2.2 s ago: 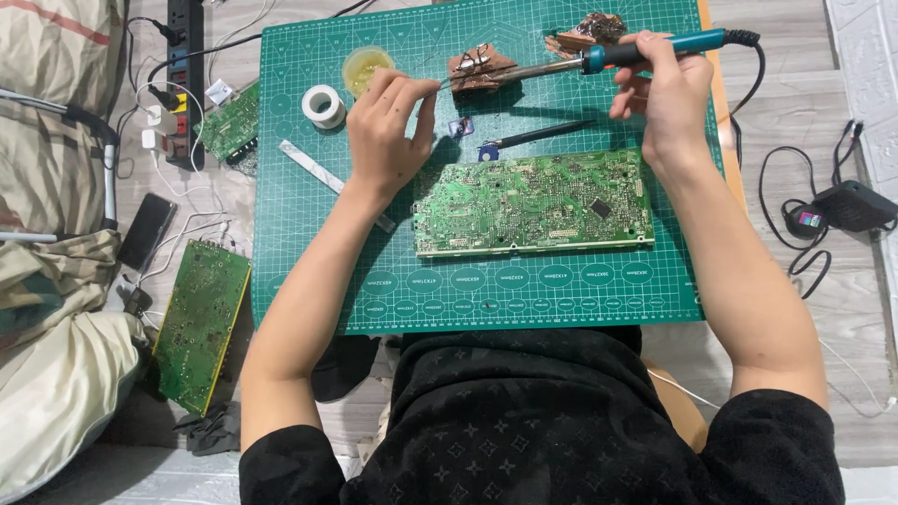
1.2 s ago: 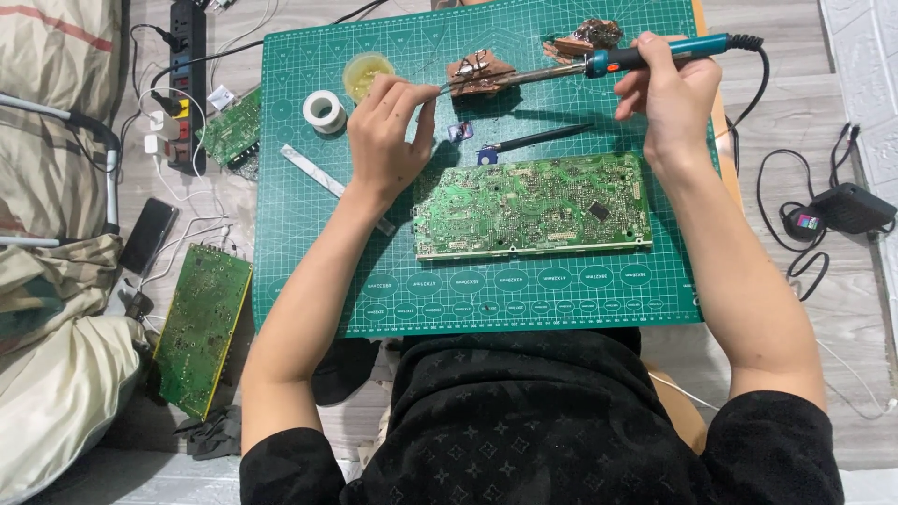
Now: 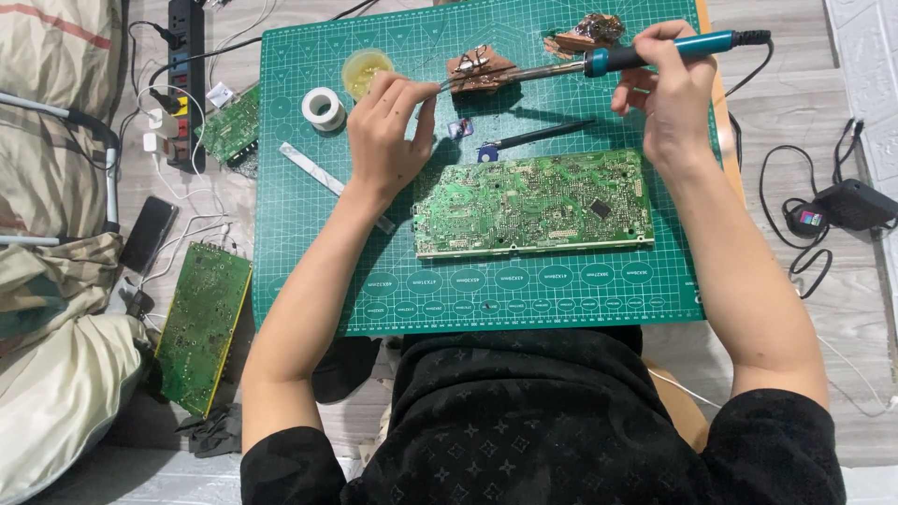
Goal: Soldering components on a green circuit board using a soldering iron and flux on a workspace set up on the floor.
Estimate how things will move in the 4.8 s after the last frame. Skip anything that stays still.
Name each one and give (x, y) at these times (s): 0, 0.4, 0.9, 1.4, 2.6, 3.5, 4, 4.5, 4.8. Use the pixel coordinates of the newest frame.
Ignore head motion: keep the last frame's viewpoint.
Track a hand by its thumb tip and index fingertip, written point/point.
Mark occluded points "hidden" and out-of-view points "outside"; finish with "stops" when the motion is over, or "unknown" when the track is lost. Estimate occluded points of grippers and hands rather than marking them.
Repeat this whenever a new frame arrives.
teal soldering iron: (610, 59) (610, 61) (609, 57) (612, 53) (601, 64) (603, 78) stops
right hand: (645, 45)/(644, 45) (625, 49)/(636, 42) (626, 53)/(641, 36) (625, 54)/(639, 37) (609, 78)/(628, 51) (615, 93)/(630, 89) (621, 91)/(639, 86) (618, 92)/(627, 90) (614, 93)/(620, 98)

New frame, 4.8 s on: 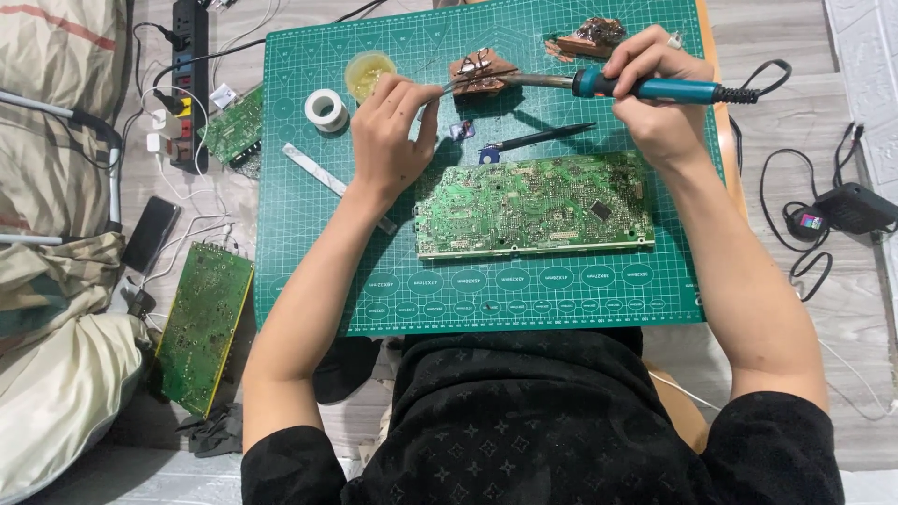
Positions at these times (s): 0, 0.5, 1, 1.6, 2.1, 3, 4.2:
teal soldering iron: (603, 83) (613, 78) (639, 53) (640, 53) (640, 48) (620, 66) (609, 68)
right hand: (615, 95)/(621, 100) (625, 95)/(639, 93) (652, 41)/(669, 36) (648, 38)/(671, 45) (646, 37)/(677, 36) (636, 43)/(634, 51) (621, 49)/(620, 53)

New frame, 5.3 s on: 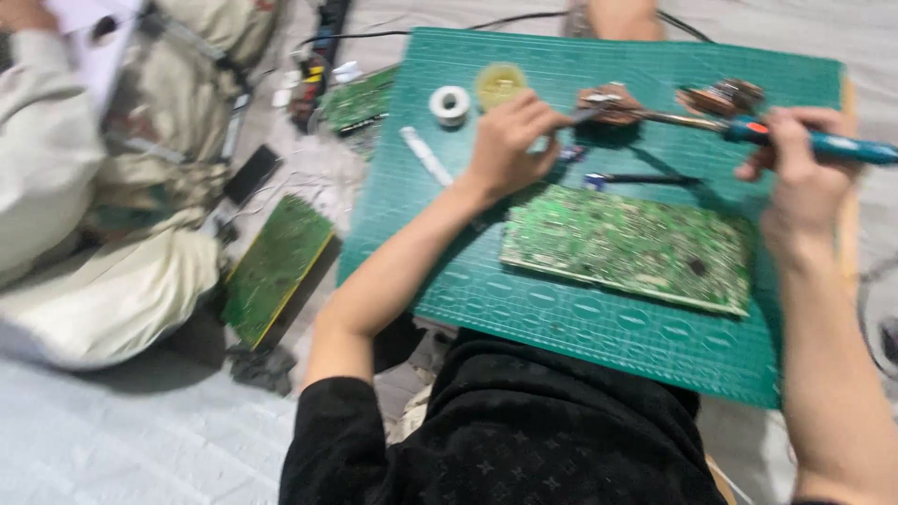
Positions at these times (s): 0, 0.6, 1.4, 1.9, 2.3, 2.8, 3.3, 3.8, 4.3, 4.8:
teal soldering iron: (761, 132) (839, 174) (744, 141) (733, 147) (732, 146) (723, 147) (722, 147) (716, 150) (715, 149) (736, 146)
metal tweezers: (575, 119) (635, 134) (557, 142) (559, 142) (557, 142) (556, 140) stops
left hand: (554, 130)/(565, 121) (624, 136)/(627, 132) (543, 149)/(547, 149) (543, 145)/(552, 147) (544, 143)/(550, 145) (546, 140)/(549, 145) (543, 136)/(550, 142) stops
right hand: (776, 115)/(783, 120) (876, 164)/(861, 167) (763, 125)/(765, 129) (747, 127)/(738, 135) (746, 127)/(737, 135) (729, 131)/(726, 137) (725, 134)/(723, 138) (719, 137)/(719, 140) (719, 139)/(717, 143) (749, 126)/(740, 133)

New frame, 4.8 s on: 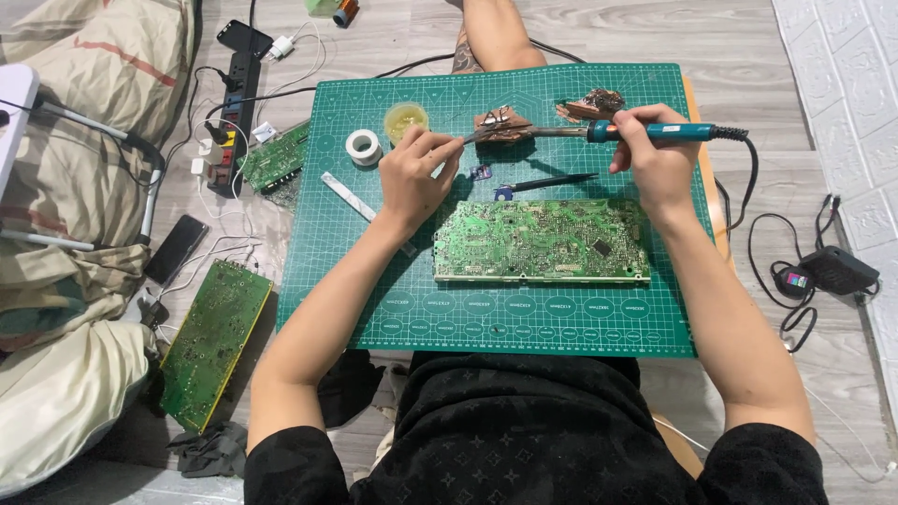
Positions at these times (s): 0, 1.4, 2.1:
metal tweezers: (467, 139) (467, 142) (475, 164)
left hand: (456, 140)/(463, 143) (459, 151)/(462, 143) (459, 162)/(461, 140)
right hand: (620, 112)/(616, 120) (643, 102)/(631, 115) (644, 102)/(639, 112)

